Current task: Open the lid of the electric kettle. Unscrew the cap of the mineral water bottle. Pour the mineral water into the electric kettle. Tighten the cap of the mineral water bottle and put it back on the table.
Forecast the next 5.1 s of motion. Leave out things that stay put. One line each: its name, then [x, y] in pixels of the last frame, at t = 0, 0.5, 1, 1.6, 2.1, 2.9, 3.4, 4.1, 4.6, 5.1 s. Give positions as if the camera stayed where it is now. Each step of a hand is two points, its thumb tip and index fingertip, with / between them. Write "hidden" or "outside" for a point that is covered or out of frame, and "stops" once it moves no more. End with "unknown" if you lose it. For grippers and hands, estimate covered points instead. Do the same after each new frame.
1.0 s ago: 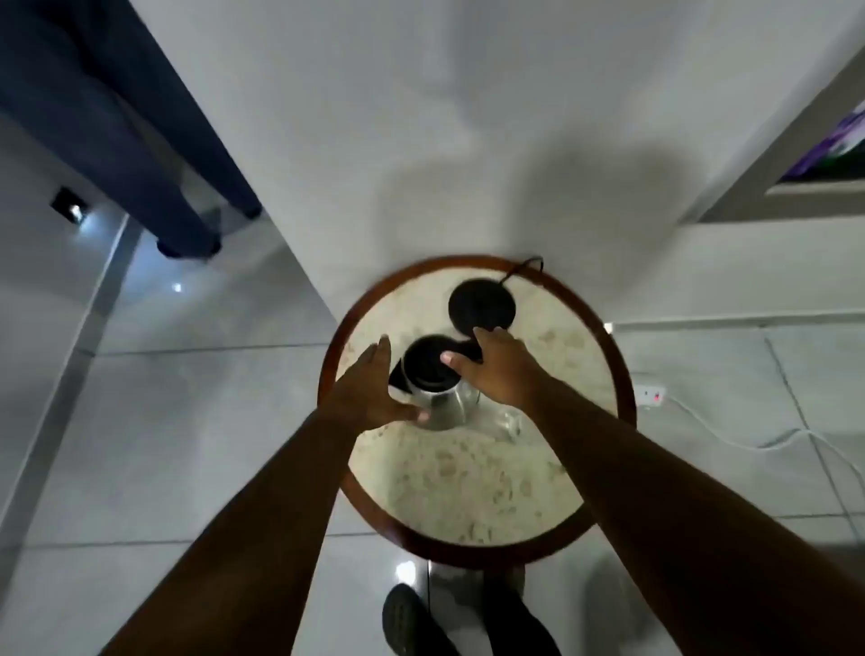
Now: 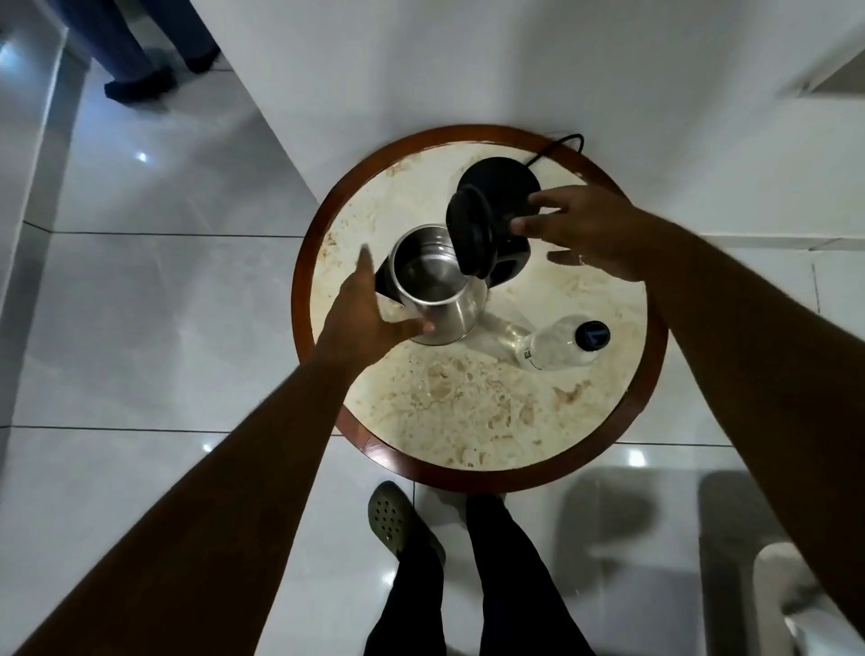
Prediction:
clear plastic water bottle: [558, 345] [573, 346] [607, 339] [597, 352] [556, 351] [496, 391] [487, 370] [593, 367] [587, 373] [583, 366]
dark blue bottle cap: [592, 335] [592, 335] [607, 330] [589, 333] [468, 332] [379, 317] [397, 314] hidden hidden hidden
left hand: [435, 324]/[373, 253] [580, 358]/[573, 301] [629, 340]/[618, 292] [613, 340]/[594, 306] [498, 328]/[479, 324] [396, 316]/[382, 301] [414, 312]/[403, 293] [603, 371]/[647, 326] [623, 337]/[639, 331] [594, 342]/[603, 331]
right hand: [514, 229]/[524, 207] [549, 382]/[582, 312] [553, 347]/[562, 319] [547, 342]/[548, 333] [509, 375]/[547, 326] [454, 381]/[470, 368] [462, 390]/[478, 334] [544, 367]/[592, 330] [544, 365]/[567, 340] [538, 362]/[574, 332]

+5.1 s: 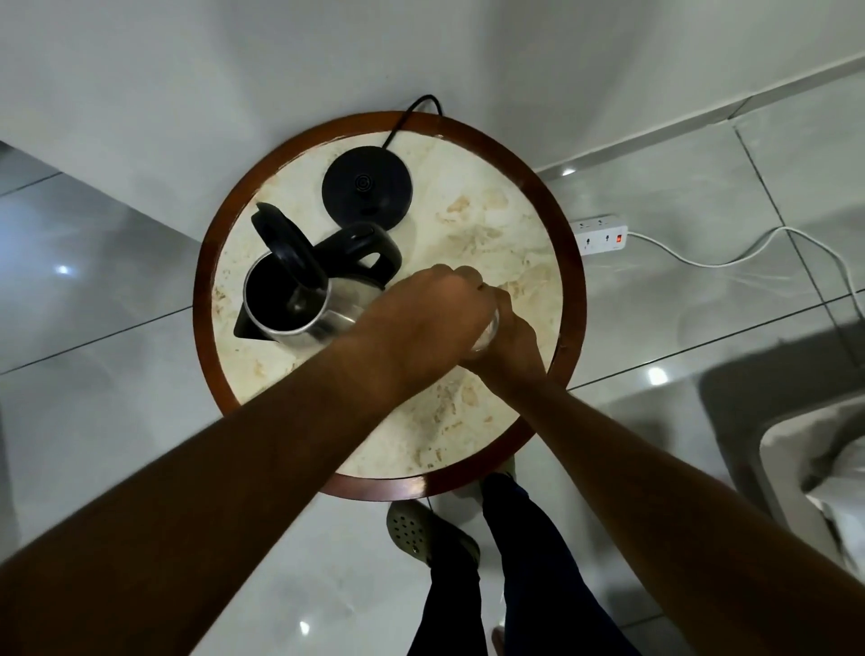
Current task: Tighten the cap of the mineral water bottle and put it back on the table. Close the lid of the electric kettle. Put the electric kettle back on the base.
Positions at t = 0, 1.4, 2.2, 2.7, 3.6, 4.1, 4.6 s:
stainless steel electric kettle with black lid: [308, 295] [312, 305] [342, 140] [352, 151] stops
left hand: [463, 310]/[476, 294] [319, 330]/[267, 292] [342, 125]/[285, 67] [345, 130]/[292, 79] [343, 136]/[275, 78] stops
right hand: [442, 344]/[471, 300] [278, 303]/[337, 270] [375, 117]/[393, 92] [412, 116]/[423, 41] [384, 100]/[390, 41] [382, 101]/[392, 50] [383, 103]/[392, 51]

